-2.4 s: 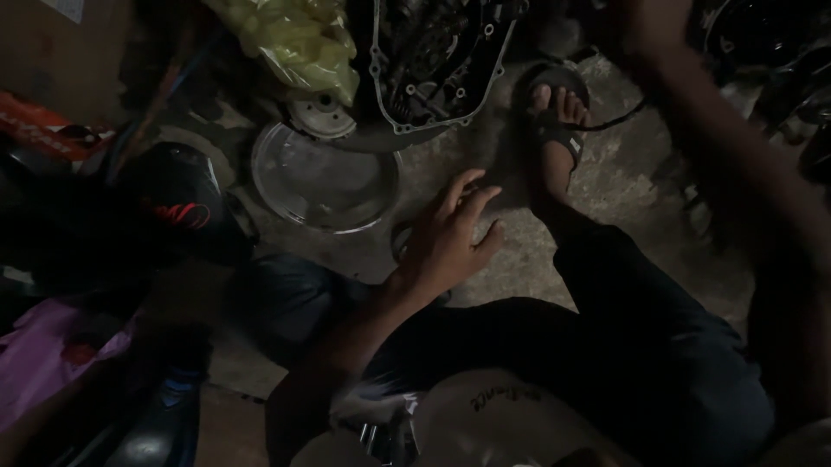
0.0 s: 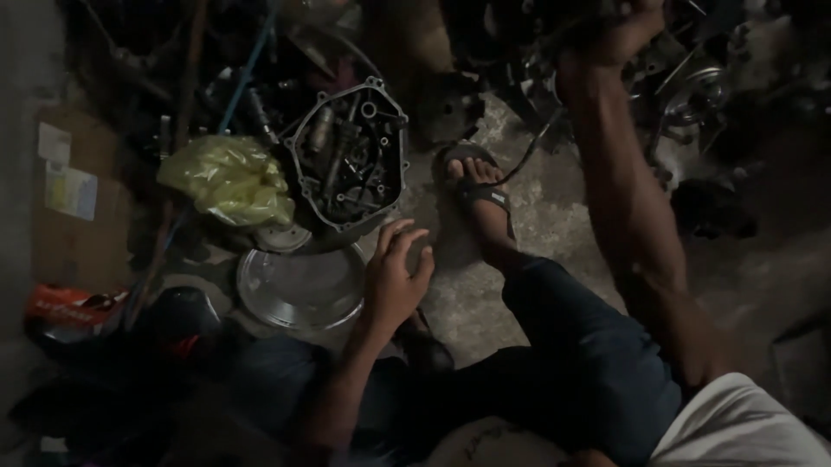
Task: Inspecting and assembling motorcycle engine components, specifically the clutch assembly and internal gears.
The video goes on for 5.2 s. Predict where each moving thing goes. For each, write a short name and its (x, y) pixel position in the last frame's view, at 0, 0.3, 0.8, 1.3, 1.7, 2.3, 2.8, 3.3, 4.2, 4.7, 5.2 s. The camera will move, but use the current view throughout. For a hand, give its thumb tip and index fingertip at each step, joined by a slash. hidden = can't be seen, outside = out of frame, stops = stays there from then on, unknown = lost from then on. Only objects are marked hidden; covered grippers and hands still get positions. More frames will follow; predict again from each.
metal crankcase half: (545, 23) (528, 63) (440, 149) (416, 152) (399, 148) (382, 147) (378, 152) (376, 154) (373, 152) (376, 153) (379, 149)
left hand: (428, 247)/(423, 230) (405, 215)/(381, 180) (405, 219)/(371, 182) (399, 239)/(329, 189) (393, 239)/(307, 199) (387, 237)/(296, 207) (384, 237)/(291, 205) (387, 244)/(293, 209) (382, 243)/(286, 212) (382, 242)/(287, 211) (378, 238)/(291, 202)
right hand: outside/(590, 1) (586, 71)/(569, 68) (540, 151)/(516, 160) (465, 163)/(490, 110) (443, 198)/(422, 130) (445, 220)/(414, 143) (442, 192)/(404, 146) (439, 202)/(435, 181) (439, 189)/(450, 201) (428, 209)/(421, 188) (427, 224)/(412, 195)

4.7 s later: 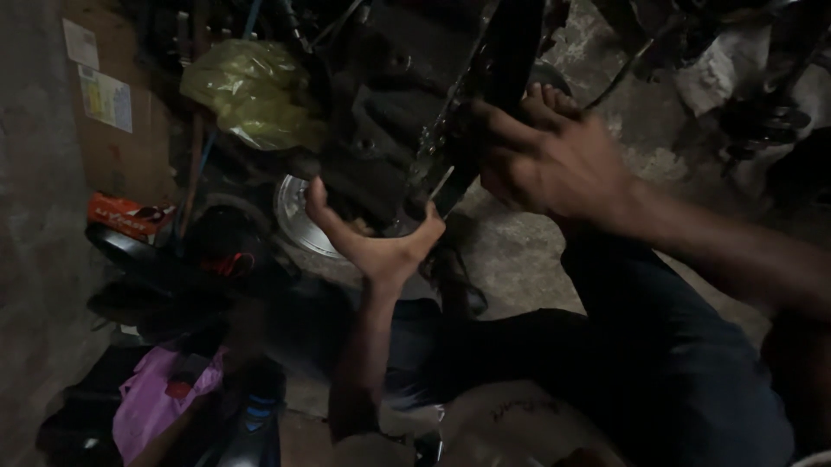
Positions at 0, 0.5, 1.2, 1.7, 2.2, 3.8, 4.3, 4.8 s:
metal crankcase half: (428, 104) (432, 97) (459, 125) (471, 159) (473, 199) (501, 98) hidden hidden
left hand: (429, 211)/(322, 176) (424, 207)/(327, 160) (399, 205)/(359, 148) (372, 219)/(350, 137) (327, 197)/(374, 173) (394, 198)/(389, 147) (419, 212)/(407, 171) (397, 184)/(378, 151)
right hand: (486, 175)/(481, 148) (483, 197)/(468, 159) (577, 106)/(554, 56) (564, 172)/(566, 75) (525, 268)/(522, 316) (590, 123)/(579, 129) unknown

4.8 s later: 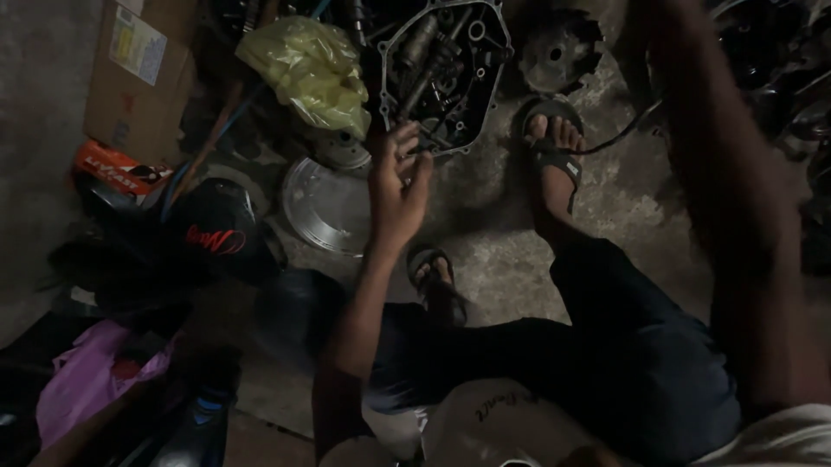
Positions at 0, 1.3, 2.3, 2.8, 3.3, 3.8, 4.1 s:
steel shaft with gear: (423, 80) (446, 90) (474, 137) (485, 158) (495, 160) (488, 144) (486, 139)
left hand: (426, 155)/(412, 124) (437, 154)/(436, 130) (448, 137)/(447, 108) (467, 162)/(468, 141) (496, 182)/(504, 163) (480, 170)/(486, 161) (476, 166)/(479, 166)

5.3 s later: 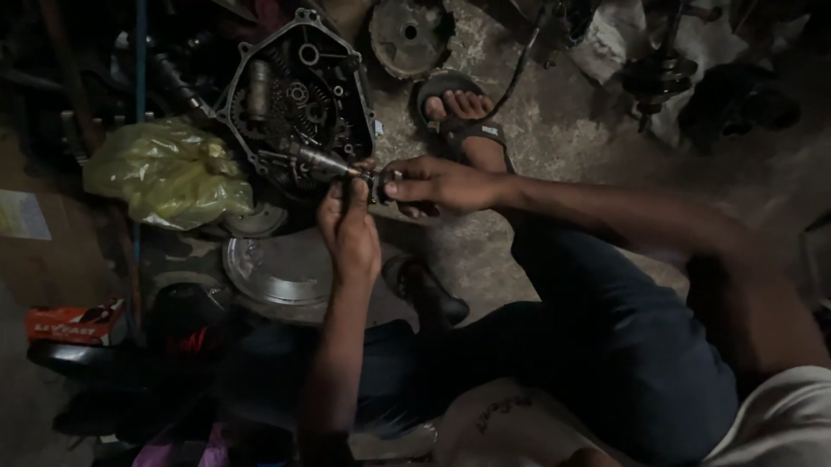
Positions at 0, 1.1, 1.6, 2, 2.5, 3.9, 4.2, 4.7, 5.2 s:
steel shaft with gear: (348, 170) (385, 180) (390, 175) (415, 219) (418, 221) (406, 222) (370, 185) (356, 186) (345, 186)
left hand: (359, 181)/(365, 167) (395, 193)/(397, 175) (393, 196)/(376, 185) (416, 225)/(401, 203) (419, 229)/(404, 206) (406, 229)/(390, 212) (373, 204)/(357, 181) (368, 197)/(363, 182) (356, 196)/(332, 172)
right hand: (389, 191)/(389, 198) (428, 173)/(461, 204) (432, 201)/(416, 176) (450, 232)/(448, 209) (452, 233)/(436, 203) (441, 219)/(429, 193) (414, 187)/(415, 138) (393, 159)/(376, 144) (382, 164)/(354, 138)

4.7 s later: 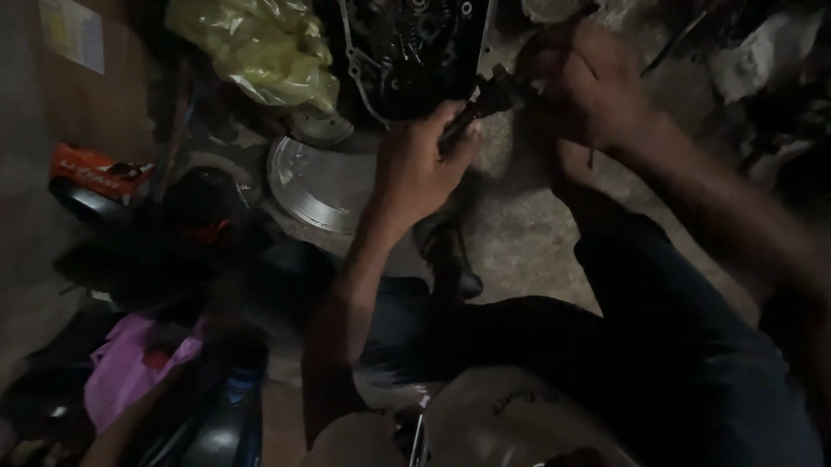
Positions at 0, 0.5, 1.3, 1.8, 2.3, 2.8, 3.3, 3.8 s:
steel shaft with gear: (470, 114) (462, 109) (474, 131) (478, 160) (473, 142) (532, 2) (503, 31) (488, 30)
metal timing chain: hidden hidden hidden hidden hidden hidden (406, 36) (367, 66)
left hand: (479, 132)/(473, 114) (472, 125)/(454, 88) (484, 144)/(466, 111) (493, 183)/(470, 156) (476, 161)/(459, 145) (407, 119)/(396, 90) (404, 25)/(374, 18) (363, 99)/(350, 85)
right hand: (520, 98)/(524, 71) (510, 99)/(504, 55) (513, 131)/(512, 82) (519, 178)/(517, 118) (518, 157)/(508, 95) outside (495, 49)/(481, 25) (502, 64)/(491, 63)

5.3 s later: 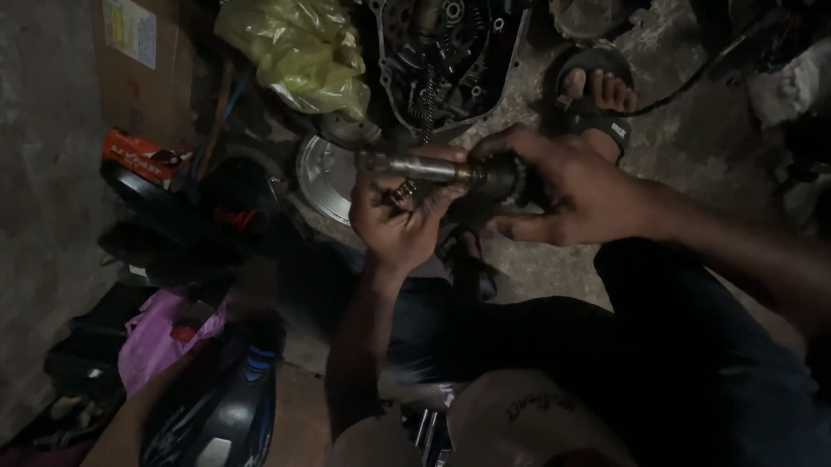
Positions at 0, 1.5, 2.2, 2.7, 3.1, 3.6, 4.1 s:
steel shaft with gear: (454, 173) (439, 169) (435, 221) (514, 33) (491, 33) (488, 45) (485, 59)
metal timing chain: (423, 136) (419, 143) (419, 185) (388, 170) (399, 158) (413, 157) (427, 161)
small dark sprocket: hidden hidden hidden hidden hidden (461, 83) (458, 161)
left hand: (455, 189)/(419, 153) (448, 186)/(416, 173) (453, 235)/(421, 205) (396, 188)/(382, 189) (393, 186)/(392, 178) (409, 182)/(404, 165) (420, 183)/(415, 158)
right hand: (501, 230)/(489, 170) (487, 212)/(472, 156) (482, 251)/(466, 227) (515, 69)/(526, 53) (491, 71)/(501, 25) (480, 86)/(482, 70) (475, 160)/(462, 147)

